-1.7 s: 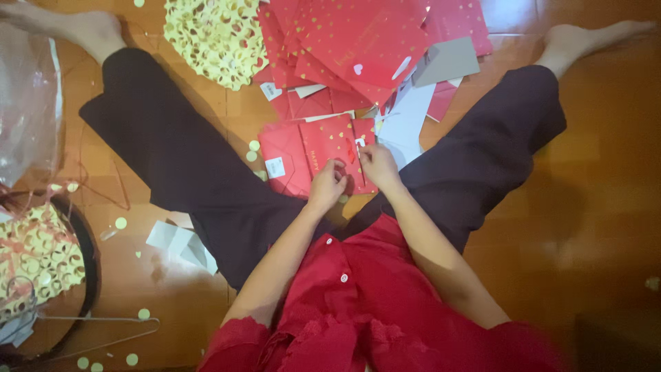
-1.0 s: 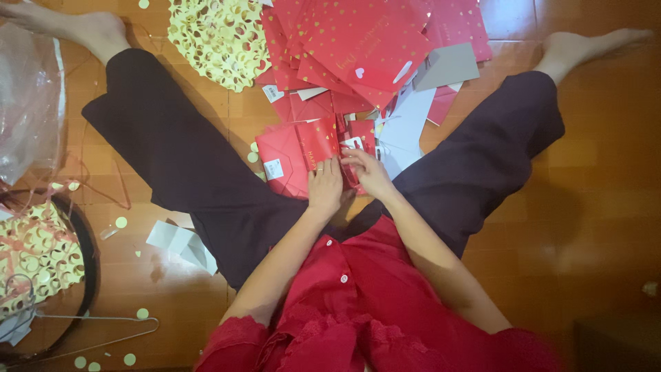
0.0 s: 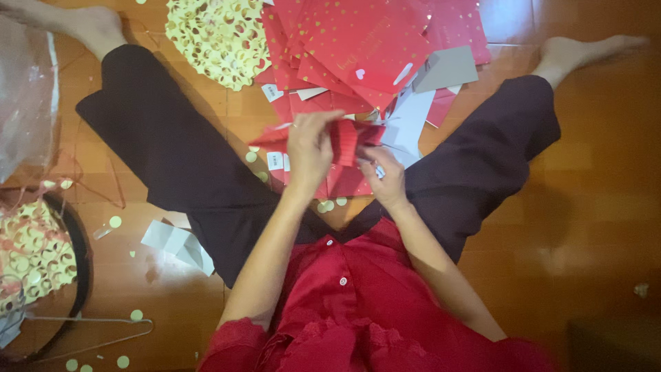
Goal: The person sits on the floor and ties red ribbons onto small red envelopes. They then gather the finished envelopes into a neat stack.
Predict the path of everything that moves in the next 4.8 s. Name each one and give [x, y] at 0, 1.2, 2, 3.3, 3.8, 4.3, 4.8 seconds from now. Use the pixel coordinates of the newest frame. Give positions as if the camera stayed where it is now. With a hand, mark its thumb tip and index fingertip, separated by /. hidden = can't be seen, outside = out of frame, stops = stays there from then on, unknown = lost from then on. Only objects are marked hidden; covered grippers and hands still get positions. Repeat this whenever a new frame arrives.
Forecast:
stack of red paper gift bags: [322, 147] [313, 138] [324, 159] [354, 83] [349, 38] [356, 51] [346, 99]
left hand: [326, 131]/[341, 115] [224, 141]/[215, 130] [294, 152]/[285, 152] [287, 74]/[294, 68] [244, 29]/[270, 22] outside outside
right hand: [369, 162]/[366, 152] [376, 148]/[371, 145] [365, 163]/[365, 161] [401, 104]/[412, 100] [405, 86]/[395, 66] [358, 11]/outside outside

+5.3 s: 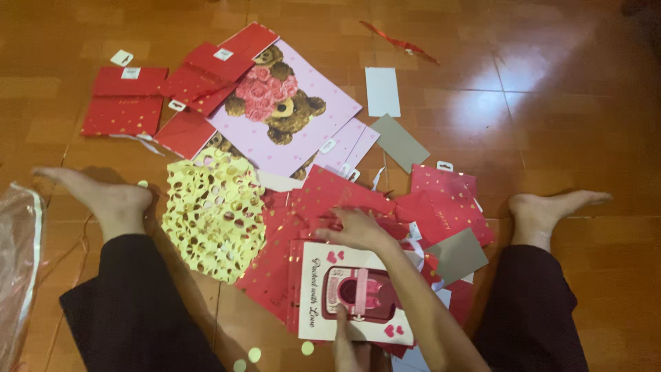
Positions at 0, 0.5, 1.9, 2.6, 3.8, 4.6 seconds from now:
stack of red paper gift bags: [354, 292] [325, 295] [349, 359] [341, 354] [344, 355] outside
left hand: [133, 168]/[32, 165] [293, 309]/[332, 287] outside [250, 336]/[257, 332] [280, 345]/[291, 345] outside/[265, 344]
right hand: [323, 233]/[333, 214] [328, 294]/[337, 246] outside/[334, 337] outside/[340, 322] outside/[350, 334] outside/[351, 368]

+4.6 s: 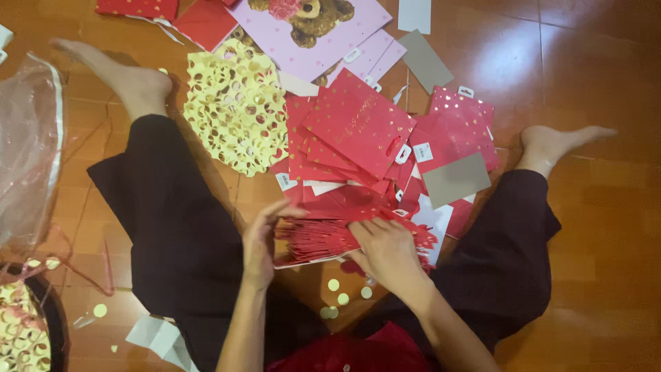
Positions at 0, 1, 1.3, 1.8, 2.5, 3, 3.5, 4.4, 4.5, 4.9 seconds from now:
stack of red paper gift bags: [349, 232] [347, 226] [347, 226] [349, 219] [351, 219] [350, 230] [352, 226] [355, 225] [353, 231] [356, 231]
red gift bags with gold dots: [357, 124] [366, 113] [355, 130] [350, 135] [357, 183] hidden hidden hidden hidden hidden
red and white 'Packed with Love' gift bag: hidden hidden hidden hidden [347, 150] [350, 155] [355, 171] [363, 196] [360, 207] [362, 196]
left hand: [254, 231]/[288, 194] [360, 231]/[367, 214] [361, 232]/[363, 224] [353, 217]/[377, 181] [363, 228]/[366, 202] [359, 228]/[362, 206] [366, 238]/[377, 187] [372, 238]/[392, 200] [360, 235]/[382, 197] [367, 239]/[379, 206]
right hand: [350, 254]/[357, 227] [355, 148]/[377, 105] [350, 132]/[378, 89] [370, 135]/[382, 100] [378, 207]/[378, 167] [372, 185]/[375, 177] [406, 187]/[406, 184] [365, 183]/[352, 182] [373, 197]/[351, 185] [376, 178]/[372, 175]

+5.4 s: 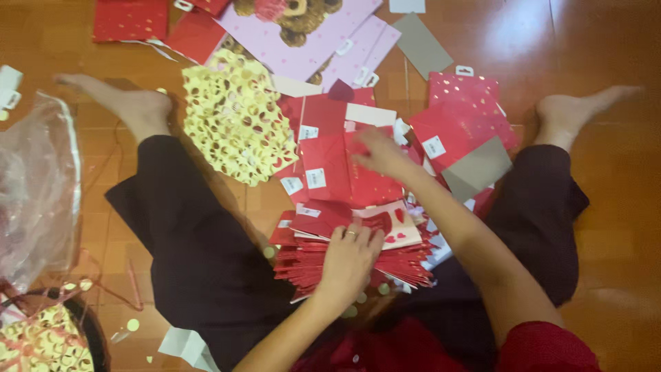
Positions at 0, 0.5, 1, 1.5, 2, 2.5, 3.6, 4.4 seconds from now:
stack of red paper gift bags: [353, 258] [350, 259] [349, 256] [353, 258] [349, 253] [350, 268] [352, 255] [365, 235]
red gift bag with gold hearts: [351, 168] [342, 155] [331, 189] hidden hidden hidden hidden hidden
bunch of red gift bags with gold hearts: [328, 114] [328, 114] [328, 114] [320, 146] [311, 152] [328, 153] [341, 218] hidden
left hand: [366, 262]/[381, 231] [366, 264]/[375, 230] [364, 260]/[373, 232] [373, 260]/[378, 229] [369, 262]/[377, 232] [374, 271]/[380, 240] [365, 280]/[378, 242] [367, 247]/[369, 222]
right hand: [354, 159]/[355, 138] [351, 135]/[358, 118] [351, 201]/[348, 187] [329, 136]/[322, 116] [333, 173]/[332, 160] [365, 157]/[374, 152] [366, 213]/[350, 195] [391, 220]/[379, 186]

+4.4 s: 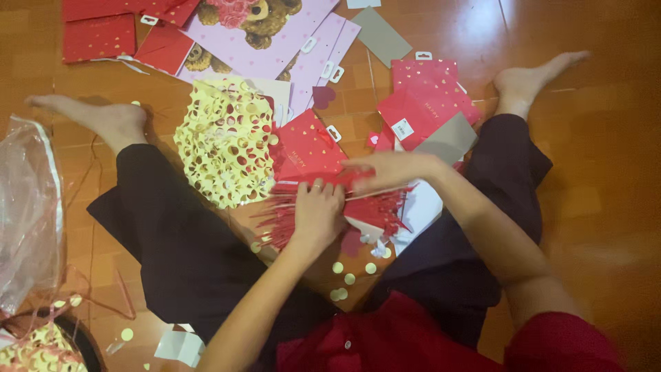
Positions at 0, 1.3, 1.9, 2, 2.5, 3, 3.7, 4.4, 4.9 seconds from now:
stack of red paper gift bags: [336, 210] [357, 195] [346, 228] [348, 242] [343, 235] [338, 235] [347, 233] [351, 242] [351, 243]
left hand: [338, 221]/[338, 196] [304, 228]/[314, 195] [321, 254]/[297, 204] [320, 249]/[302, 206] [323, 259]/[297, 203] [317, 238]/[310, 214] [331, 280]/[286, 208] [306, 193]/[317, 201] [298, 198]/[308, 206]
right hand: [360, 193]/[347, 163] [425, 193]/[402, 176] [378, 198]/[371, 181] [385, 203]/[400, 168] [349, 222]/[364, 171] [334, 221]/[342, 176] [324, 232]/[329, 192] [332, 235]/[336, 225] [333, 230]/[336, 204]

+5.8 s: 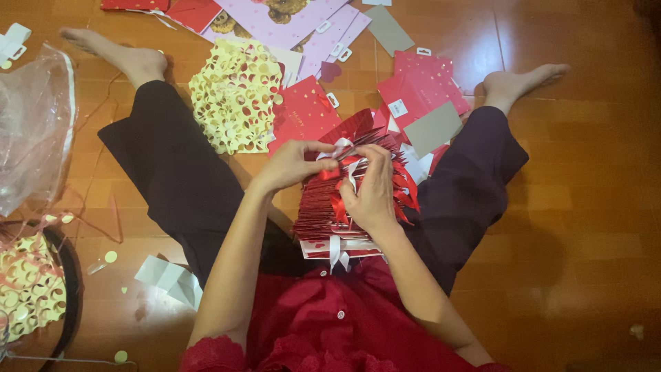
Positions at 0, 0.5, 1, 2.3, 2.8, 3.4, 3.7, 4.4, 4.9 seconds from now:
stack of red paper gift bags: [349, 196] [349, 197] [349, 201] [341, 172] [346, 181] [342, 178] [338, 169] [342, 177] [342, 181]
red gift bag with white lining: hidden hidden hidden hidden hidden hidden hidden [331, 140] [292, 92]
left hand: [335, 168]/[337, 155] [325, 169]/[332, 152] [327, 172]/[331, 154] [312, 128]/[324, 108] [328, 155]/[337, 143] [325, 154]/[340, 139] [307, 137]/[326, 119] [307, 143]/[326, 137] [249, 104]/[267, 83]
right hand: [348, 179]/[360, 149] [347, 180]/[354, 174] [351, 179]/[354, 175] [353, 172]/[342, 159] [351, 167]/[340, 150] [349, 169]/[341, 150] [346, 164]/[339, 152] [345, 166]/[340, 152] [346, 170]/[344, 153]

